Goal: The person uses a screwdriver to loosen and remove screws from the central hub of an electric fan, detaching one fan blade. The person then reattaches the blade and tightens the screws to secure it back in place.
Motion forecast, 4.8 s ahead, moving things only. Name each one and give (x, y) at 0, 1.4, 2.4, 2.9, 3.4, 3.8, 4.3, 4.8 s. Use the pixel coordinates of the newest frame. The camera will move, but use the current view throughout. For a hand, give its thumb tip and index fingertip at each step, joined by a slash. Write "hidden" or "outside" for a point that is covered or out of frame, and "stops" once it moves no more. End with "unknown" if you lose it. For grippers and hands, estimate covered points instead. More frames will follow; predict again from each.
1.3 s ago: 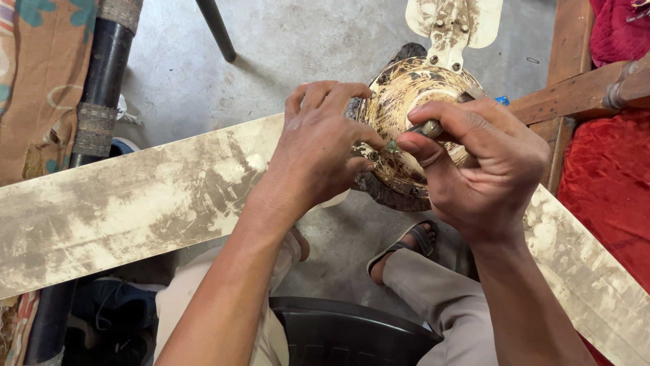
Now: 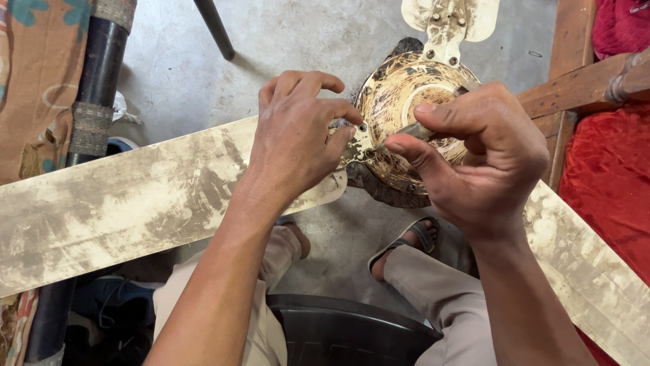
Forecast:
clear green-handled screwdriver: (408, 134) (405, 124) (406, 121) (410, 130) (411, 127) (401, 132) (411, 123) (410, 131)
left hand: (348, 131)/(353, 125) (328, 100)/(320, 94) (335, 104)/(324, 95) (342, 107)/(331, 95) (368, 154)/(375, 143) (382, 155)/(376, 146) (355, 118)/(343, 101) (358, 135)/(356, 120)
right hand: (398, 145)/(429, 121) (405, 128)/(424, 92) (408, 120)/(431, 84) (408, 139)/(438, 115) (409, 135)/(433, 113) (402, 140)/(417, 119) (412, 125)/(436, 93) (411, 141)/(444, 118)

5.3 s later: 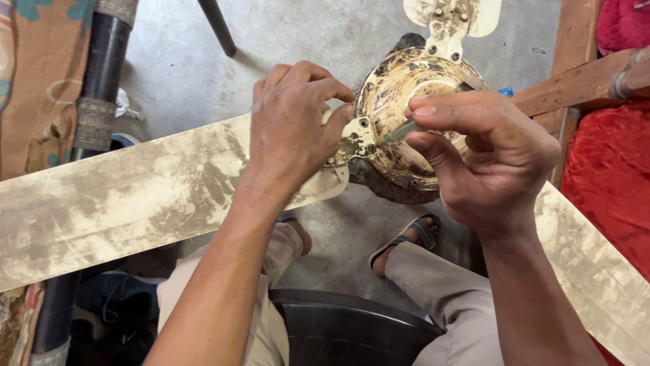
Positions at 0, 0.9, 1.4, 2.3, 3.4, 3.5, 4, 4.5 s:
clear green-handled screwdriver: (406, 129) (404, 127) (408, 125) (406, 121) (418, 128) (420, 128) (414, 124) (412, 114)
left hand: (351, 111)/(346, 104) (356, 117)/(348, 105) (359, 118)/(349, 105) (357, 120)/(353, 112) (360, 122)/(354, 109) (361, 121)/(354, 109) (360, 121)/(354, 108) (365, 141)/(361, 108)
right hand: (412, 134)/(428, 116) (411, 123)/(436, 101) (405, 133)/(430, 108) (408, 129)/(429, 95) (433, 118)/(473, 98) (437, 118)/(476, 98) (423, 130)/(442, 102) (423, 121)/(457, 78)

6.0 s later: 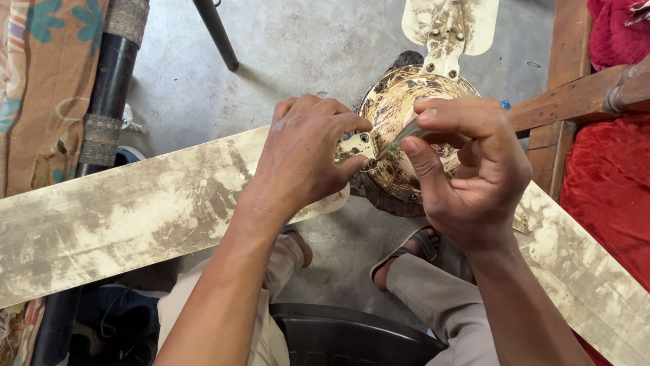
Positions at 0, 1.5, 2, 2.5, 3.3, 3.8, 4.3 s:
clear green-handled screwdriver: (405, 135) (408, 144) (422, 141) (410, 138) (421, 141) (422, 143) (416, 142)
left hand: (364, 162)/(366, 127) (365, 171)/(373, 157) (366, 171)/(377, 157) (366, 170)/(377, 159) (367, 175)/(376, 141) (359, 175)/(362, 127) (363, 178)/(366, 148)
right hand: (405, 142)/(433, 117) (404, 156)/(444, 129) (397, 152)/(448, 120) (396, 160)/(445, 119) (408, 150)/(455, 121) (423, 139)/(463, 119) (397, 153)/(415, 119)

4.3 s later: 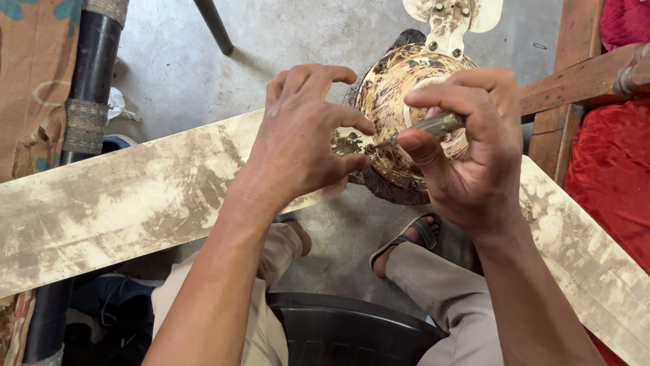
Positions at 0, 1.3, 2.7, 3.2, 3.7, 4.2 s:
clear green-handled screwdriver: (419, 129) (416, 123) (422, 117) (418, 120) (422, 117) (427, 118)
left hand: (363, 168)/(366, 137) (365, 161)/(378, 144) stops
right hand: (399, 141)/(418, 104) (395, 135)/(436, 70) (401, 128)/(438, 75) (396, 146)/(431, 83) (401, 134)/(442, 83) (415, 125)/(450, 65)

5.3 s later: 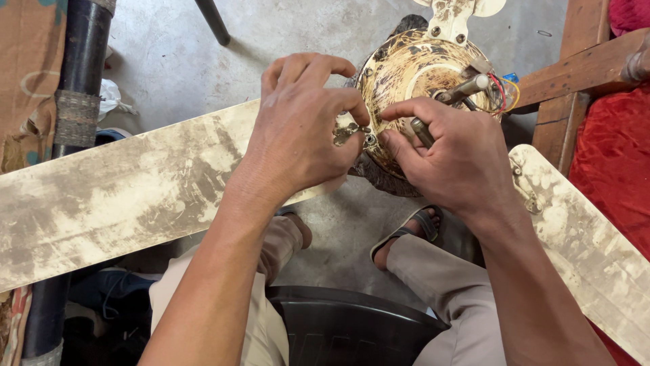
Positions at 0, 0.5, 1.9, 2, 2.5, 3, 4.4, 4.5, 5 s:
clear green-handled screwdriver: (421, 132) (398, 146) (451, 118) (451, 120) (454, 127) (460, 127) (428, 123) (421, 121) (421, 121)
small dark metal screw: (370, 138) (368, 135) (393, 100) (393, 100) (395, 104) (402, 110) (383, 77) (386, 92) hidden
left hand: (354, 138)/(355, 130) (345, 112)/(345, 105) (388, 120)/(387, 100) (388, 120)/(388, 99) (386, 114)/(393, 92) (392, 128)/(394, 104) (377, 96)/(371, 81) (382, 105)/(378, 93) outside
right hand: (387, 134)/(384, 112) (370, 141)/(370, 128) (405, 103)/(413, 98) (403, 106)/(410, 97) (391, 110)/(405, 98) (406, 122)/(420, 103) (425, 131)/(396, 111) (420, 128)/(393, 107) (427, 120)/(397, 106)

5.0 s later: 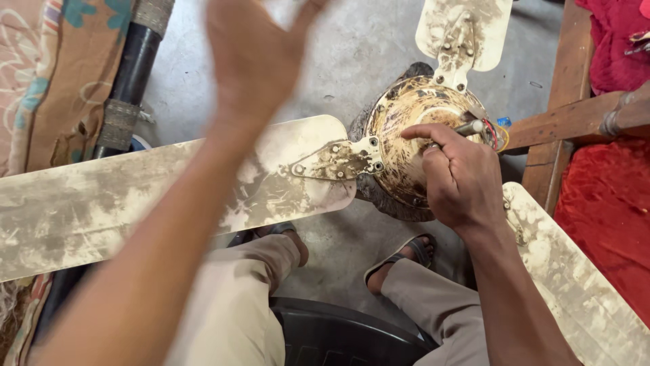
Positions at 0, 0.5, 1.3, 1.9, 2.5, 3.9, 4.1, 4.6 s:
clear green-handled screwdriver: (429, 149) (421, 148) (455, 174) (544, 146) (470, 149) (470, 190) (457, 186) (453, 183)
left hand: (329, 3)/outside (203, 92)/(177, 72) (397, 150)/(395, 102) (407, 164)/(428, 125) (395, 141)/(400, 136) (391, 199)/(397, 180) (401, 203)/(407, 178) (402, 200)/(406, 181)
right hand: (434, 149)/(407, 134) (421, 150)/(396, 137) (475, 114)/(457, 111) (558, 140)/(591, 101) (443, 154)/(470, 129) (467, 186)/(502, 156) (446, 182)/(473, 162) (447, 180)/(473, 163)

